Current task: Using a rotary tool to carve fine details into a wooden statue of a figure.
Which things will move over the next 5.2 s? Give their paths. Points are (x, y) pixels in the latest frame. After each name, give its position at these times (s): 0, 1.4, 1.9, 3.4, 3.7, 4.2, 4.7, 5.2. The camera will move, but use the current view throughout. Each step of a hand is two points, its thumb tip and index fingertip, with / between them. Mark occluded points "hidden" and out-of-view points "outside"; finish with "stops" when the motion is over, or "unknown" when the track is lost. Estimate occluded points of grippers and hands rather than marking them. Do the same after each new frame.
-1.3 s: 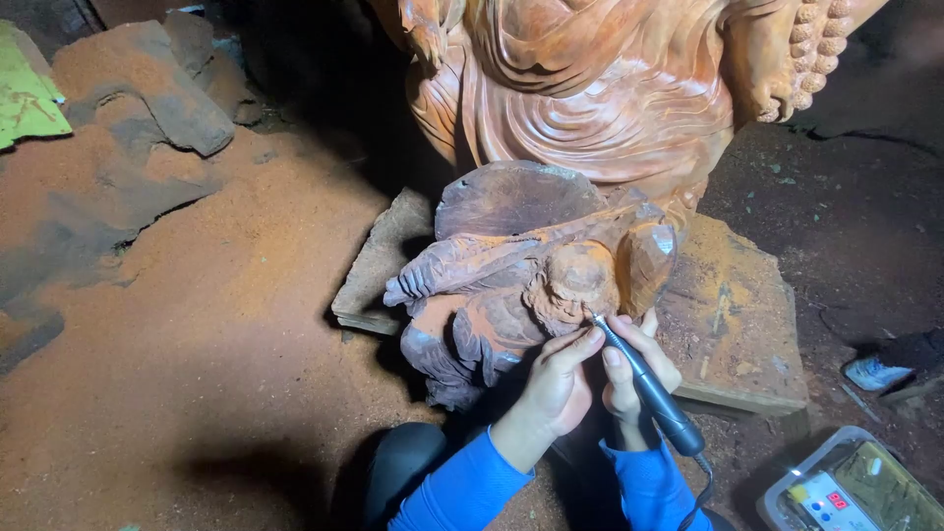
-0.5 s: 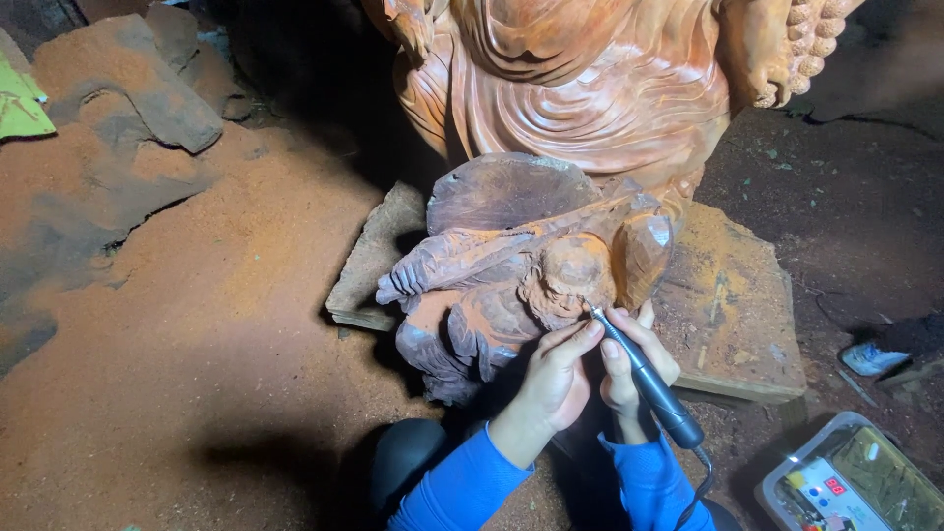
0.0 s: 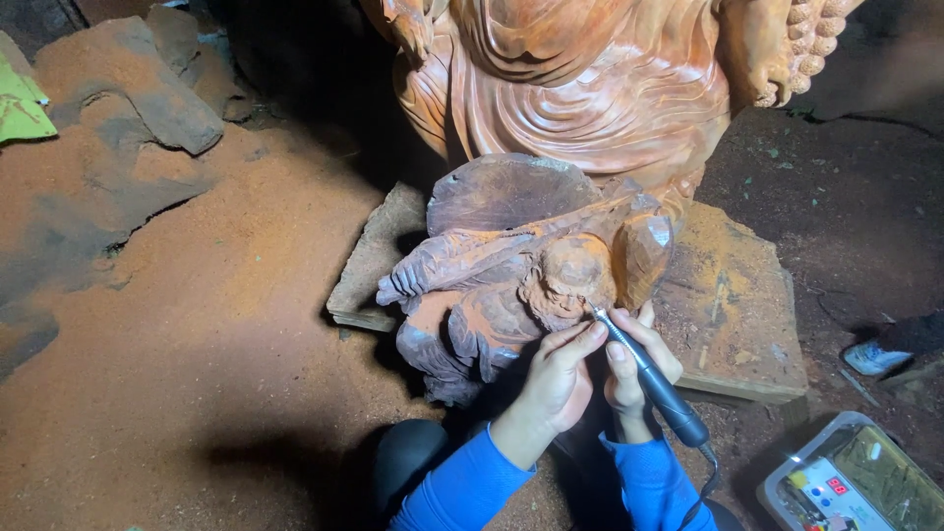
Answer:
black corded rotary carving tool: (653, 381) (655, 375) (656, 374) (564, 398) (553, 391) (558, 392) (564, 392) (571, 396)
left hand: (611, 321)/(616, 318) (614, 319)/(620, 311) (616, 319)/(620, 308) (559, 318)/(541, 340) (558, 315)/(543, 333) (565, 317)/(550, 336) (562, 318)/(548, 338) (568, 321)/(557, 337)
right hand: (612, 346)/(617, 322) (615, 340)/(618, 316) (616, 340)/(620, 315) (539, 337)/(552, 319) (535, 330)/(548, 311) (540, 331)/(555, 312) (541, 332)/(556, 314) (546, 334)/(566, 312)

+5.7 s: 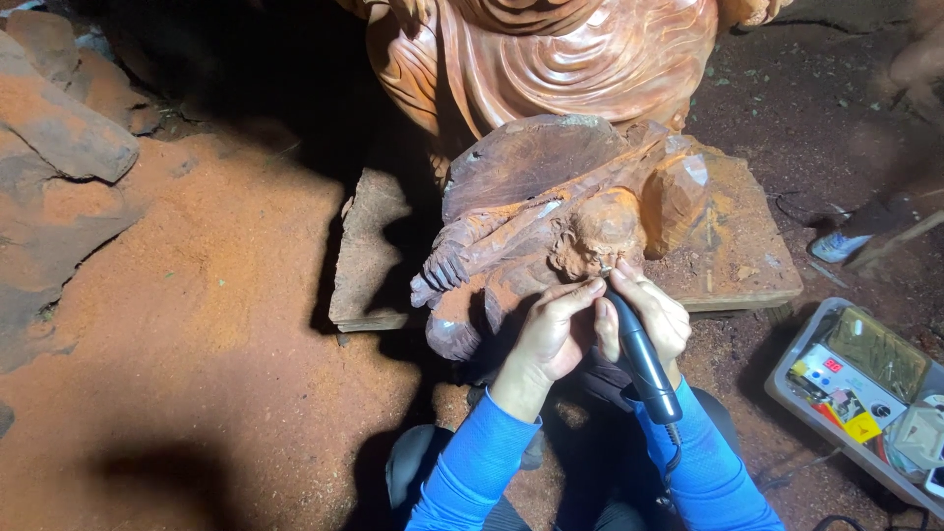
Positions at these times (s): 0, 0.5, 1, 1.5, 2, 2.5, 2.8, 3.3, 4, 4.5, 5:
black corded rotary carving tool: (642, 354) (663, 360) (672, 357) (667, 350) (674, 349) (679, 349) (674, 351) (670, 356) (719, 326) (711, 339) (699, 316)
left hand: (603, 277)/(600, 297) (616, 283)/(623, 299) (607, 285)/(620, 298) (607, 279)/(617, 294) (615, 277)/(627, 289) (609, 280)/(622, 292) (615, 280)/(626, 292) (609, 284)/(619, 300) (673, 276)/(682, 277) (664, 287)/(672, 281) (655, 272)/(656, 263)
right hand: (601, 300)/(610, 274) (617, 314)/(623, 283) (622, 313)/(627, 281) (618, 306)/(622, 276) (624, 301)/(628, 274) (629, 300)/(630, 272) (627, 300)/(629, 275) (624, 306)/(628, 278) (684, 304)/(668, 270) (678, 317)/(657, 281) (664, 297)/(651, 262)

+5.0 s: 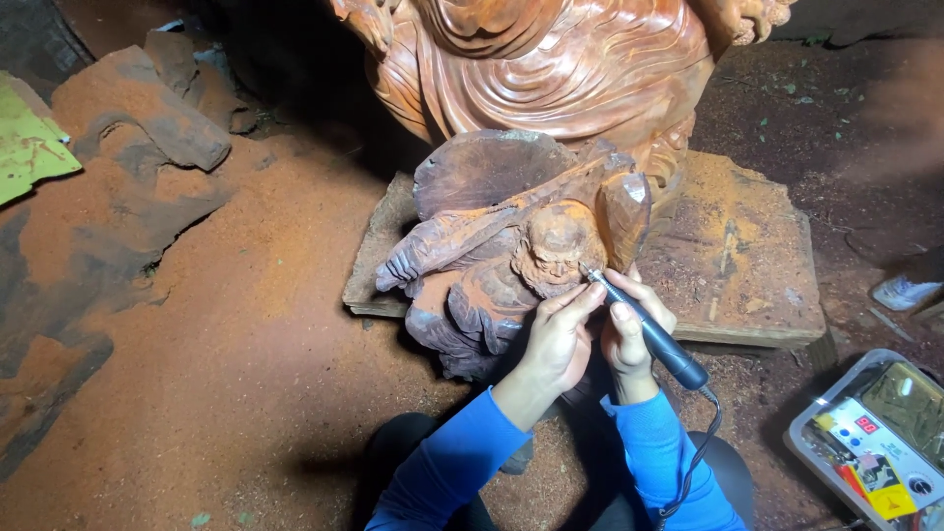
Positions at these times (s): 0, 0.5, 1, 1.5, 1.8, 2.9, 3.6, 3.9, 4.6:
black corded rotary carving tool: (652, 333) (655, 343) (629, 349) (629, 343) (628, 343) (637, 345) (639, 352) (610, 380) (589, 377)
left hand: (606, 284)/(610, 276) (610, 291)/(614, 286) (591, 290)/(599, 285) (586, 288)/(594, 285) (585, 286)/(594, 282) (599, 291)/(603, 282) (599, 296)/(603, 288) (585, 308)/(595, 305) (552, 295)/(564, 306)
right hand: (618, 310)/(614, 275) (623, 321)/(617, 286) (592, 324)/(592, 289) (590, 319)/(592, 285) (590, 318)/(592, 287) (602, 317)/(602, 287) (601, 328)/(597, 290) (574, 354)/(589, 312) (546, 327)/(553, 305)

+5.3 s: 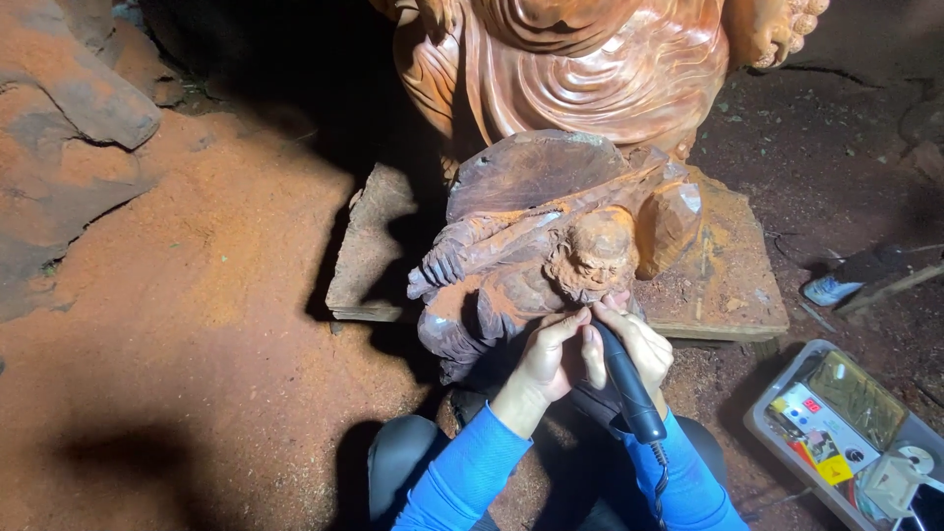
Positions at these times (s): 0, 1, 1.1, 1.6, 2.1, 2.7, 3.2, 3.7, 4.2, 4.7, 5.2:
black corded rotary carving tool: (627, 378) (634, 374) (635, 374) (640, 374) (647, 373) (656, 373) (657, 369) (663, 368) (669, 369) (673, 367) (676, 365)
left hand: (595, 307)/(593, 325) (604, 294)/(608, 309) (602, 294)/(606, 309) (612, 287)/(605, 315) (619, 290)/(614, 319) (627, 293)/(624, 317) (625, 290)/(628, 313) (624, 292)/(632, 310) (632, 297)/(639, 313) stops
right hand: (587, 327)/(592, 306) (592, 324)/(598, 302) (592, 324)/(598, 304) (596, 324)/(599, 304) (604, 321)/(607, 302) (616, 321)/(616, 304) (612, 319)/(614, 301) (617, 318)/(618, 300) (618, 322)/(620, 302) (623, 318)/(622, 300) (625, 318)/(626, 297)

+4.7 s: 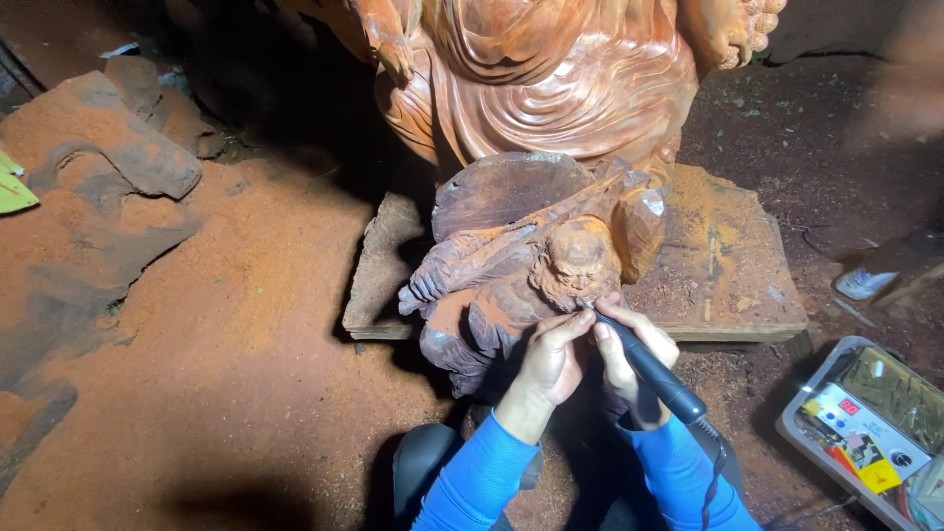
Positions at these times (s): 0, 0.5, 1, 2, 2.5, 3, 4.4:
black corded rotary carving tool: (651, 367) (653, 365) (660, 366) (662, 365) (666, 359) stops
left hand: (602, 300)/(607, 317) (604, 299)/(613, 315) (610, 303)/(617, 315) (609, 308)/(620, 321) (615, 305)/(621, 306) stops
right hand: (600, 322)/(598, 305) (602, 322)/(602, 301) (609, 321)/(609, 302) (605, 329)/(603, 308) (614, 322)/(612, 306) (611, 323)/(607, 307) (619, 321)/(612, 305)

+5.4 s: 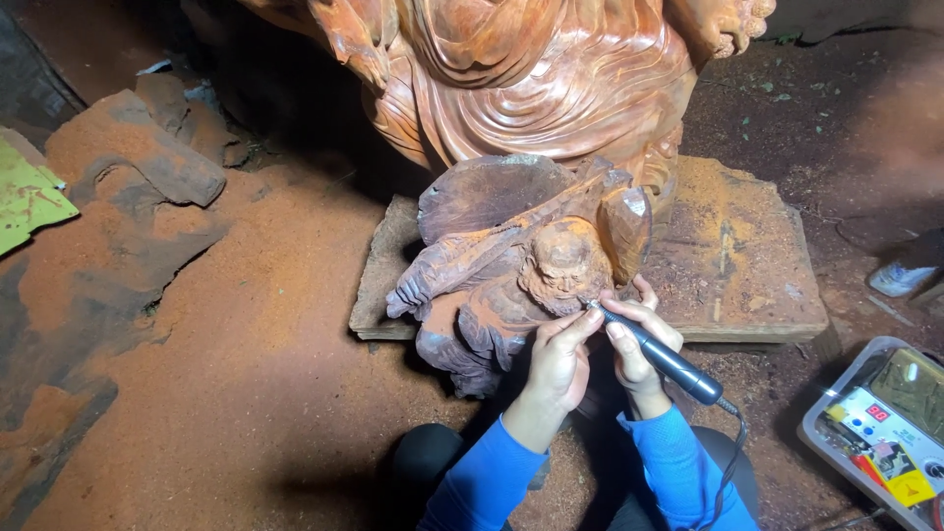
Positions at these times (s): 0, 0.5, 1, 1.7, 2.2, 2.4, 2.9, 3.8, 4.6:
black corded rotary carving tool: (659, 355) (657, 358) (623, 383) (605, 379) (610, 378) (611, 377) (612, 376) (578, 385) (577, 385)
left hand: (604, 308)/(608, 302) (606, 308)/(610, 302) (596, 316)/(606, 322) (587, 306)/(592, 323) (592, 307)/(598, 326) (593, 303)/(600, 318) (592, 304)/(598, 320) (556, 305)/(557, 323) (560, 315)/(553, 333)
right hand: (609, 322)/(604, 304) (608, 324)/(605, 304) (586, 366)/(594, 322) (572, 351)/(584, 317) (579, 348)/(589, 314) (580, 345)/(590, 313) (580, 344)/(590, 313) (549, 345)/(559, 315) (547, 346)/(559, 320)

